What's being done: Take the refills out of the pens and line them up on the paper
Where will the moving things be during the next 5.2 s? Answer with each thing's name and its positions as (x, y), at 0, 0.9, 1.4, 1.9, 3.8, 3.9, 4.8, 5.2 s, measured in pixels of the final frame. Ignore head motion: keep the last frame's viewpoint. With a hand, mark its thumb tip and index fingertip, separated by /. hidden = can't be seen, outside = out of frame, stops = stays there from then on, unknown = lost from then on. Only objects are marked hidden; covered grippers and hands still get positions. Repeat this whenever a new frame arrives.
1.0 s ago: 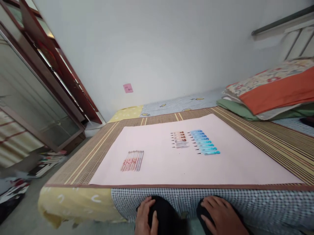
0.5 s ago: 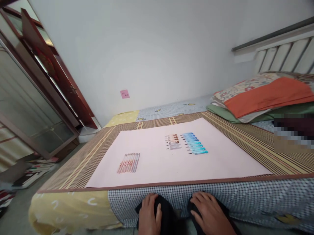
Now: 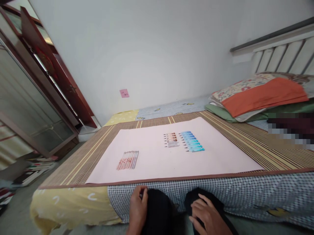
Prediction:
translucent grey pen barrel: (136, 160) (136, 160) (138, 157) (143, 163) (186, 185) (186, 186) (190, 187) (190, 187)
left hand: (146, 189)/(147, 188) (134, 165)/(133, 164) (135, 164)/(136, 163) (138, 173)/(139, 169) (175, 191)/(172, 185) (177, 193)/(174, 188) (172, 189)/(175, 186) (169, 184)/(176, 183)
right hand: (193, 215)/(195, 222) (192, 211)/(194, 218) (193, 211)/(194, 217) (192, 210)/(193, 216) (180, 181)/(179, 186) (179, 182)/(180, 188) (182, 184)/(181, 186) (182, 184)/(180, 185)

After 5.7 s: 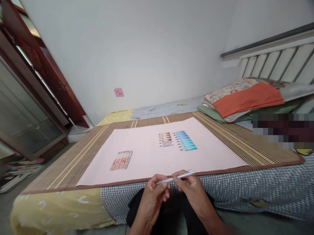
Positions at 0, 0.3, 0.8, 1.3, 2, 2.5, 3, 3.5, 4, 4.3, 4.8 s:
translucent grey pen barrel: (180, 177) (175, 164) (166, 146) (169, 141) (166, 144) (163, 144) (164, 145) (167, 146) stops
thin white pen refill: hidden hidden hidden (163, 146) (162, 147) (160, 146) (162, 146) (167, 146) (167, 146) (169, 146) (167, 150)
left hand: (168, 180)/(167, 177) (162, 165)/(163, 166) (162, 145)/(161, 149) (156, 142)/(158, 150) (158, 142)/(159, 150) (161, 144)/(161, 149) (162, 145)/(163, 149) (156, 147)/(155, 148) stops
right hand: (173, 176)/(172, 178) (184, 153)/(173, 158) (168, 148)/(170, 153) (174, 142)/(172, 143) (170, 146)/(168, 148) (166, 145)/(163, 147) (168, 147)/(165, 148) (172, 147)/(171, 148) (173, 147)/(172, 148) (174, 147)/(172, 148) (173, 149)/(171, 151)

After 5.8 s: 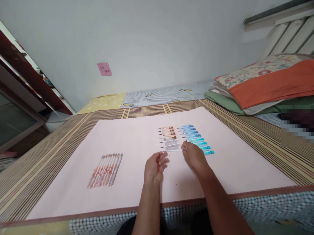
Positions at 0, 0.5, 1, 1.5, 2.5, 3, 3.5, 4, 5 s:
translucent grey pen barrel: (171, 149) (171, 149) (171, 149) (171, 149) (175, 154) stops
left hand: (160, 153)/(162, 153) (165, 154)/(166, 154) (166, 156)/(167, 154) (155, 152)/(155, 151) (158, 152)/(159, 151) (158, 152)/(159, 151) (158, 152)/(159, 151) (156, 152)/(157, 151) (151, 153)/(152, 151)
right hand: (187, 150)/(183, 151) (181, 149)/(180, 150) (181, 149)/(180, 150) (181, 151)/(176, 150) (180, 154)/(177, 155) (178, 152)/(175, 153) (176, 151)/(174, 154) (187, 147)/(182, 147) (184, 150)/(182, 152)

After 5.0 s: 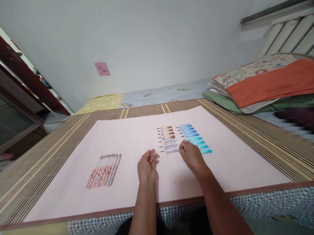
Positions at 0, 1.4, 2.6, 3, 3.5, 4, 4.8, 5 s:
left hand: (150, 153)/(150, 151) (152, 153)/(151, 153) (145, 225)/(147, 219) (133, 220)/(131, 212) outside/(121, 216) (109, 208)/(109, 203) (111, 177)/(112, 176) (113, 177)/(112, 177)
right hand: (182, 150)/(180, 151) (189, 140)/(188, 143) (195, 227)/(192, 223) outside (196, 221)/(192, 215) (196, 221)/(193, 218) stops

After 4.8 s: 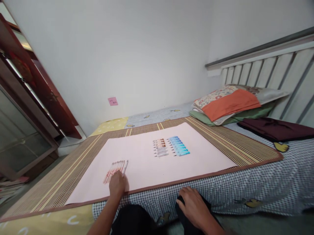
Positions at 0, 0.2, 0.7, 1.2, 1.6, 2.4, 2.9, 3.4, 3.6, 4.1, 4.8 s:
translucent grey pen barrel: (125, 170) (125, 169) (131, 176) (143, 178) (151, 187) (166, 198) (170, 199) (173, 201) (172, 202) (171, 200) (164, 161)
left hand: (121, 176)/(122, 176) (123, 176)/(122, 177) (131, 182)/(129, 186) (148, 187)/(146, 194) (160, 198)/(160, 205) (151, 204)/(150, 201) (160, 208)/(158, 205) (157, 208)/(158, 199) (150, 197)/(162, 220) (149, 197)/(163, 207) (152, 164)/(152, 165)
right hand: (180, 199)/(179, 200) (180, 199)/(180, 200) (180, 199)/(180, 200) (181, 199)/(179, 199) (172, 196)/(168, 197) (171, 199)/(169, 188) (166, 197)/(166, 200) (166, 200)/(166, 201) (165, 201)/(164, 203) (166, 200)/(165, 200) (157, 162)/(157, 162)

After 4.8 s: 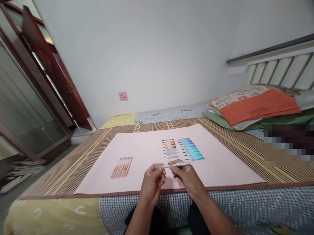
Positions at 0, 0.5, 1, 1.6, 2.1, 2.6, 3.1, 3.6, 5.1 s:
translucent grey pen barrel: (178, 165) (167, 156) (176, 156) (169, 156) (159, 152) (167, 155) (175, 159) stops
thin white pen refill: hidden hidden (168, 157) (168, 158) (168, 159) (169, 173) (163, 168) stops
left hand: (164, 166)/(163, 167) (164, 154)/(162, 154) (162, 152)/(162, 159) (164, 151)/(163, 158) (157, 151)/(158, 154) (165, 153)/(165, 158) (157, 152)/(157, 154) (158, 154)/(158, 155) (160, 155)/(159, 155)
right hand: (170, 165)/(168, 165) (170, 154)/(171, 161) (178, 157)/(176, 157) (174, 155)/(172, 158) (174, 159)/(173, 161) (169, 154)/(164, 152) (179, 158)/(178, 160) (177, 159)/(175, 161) (176, 159)/(175, 160)

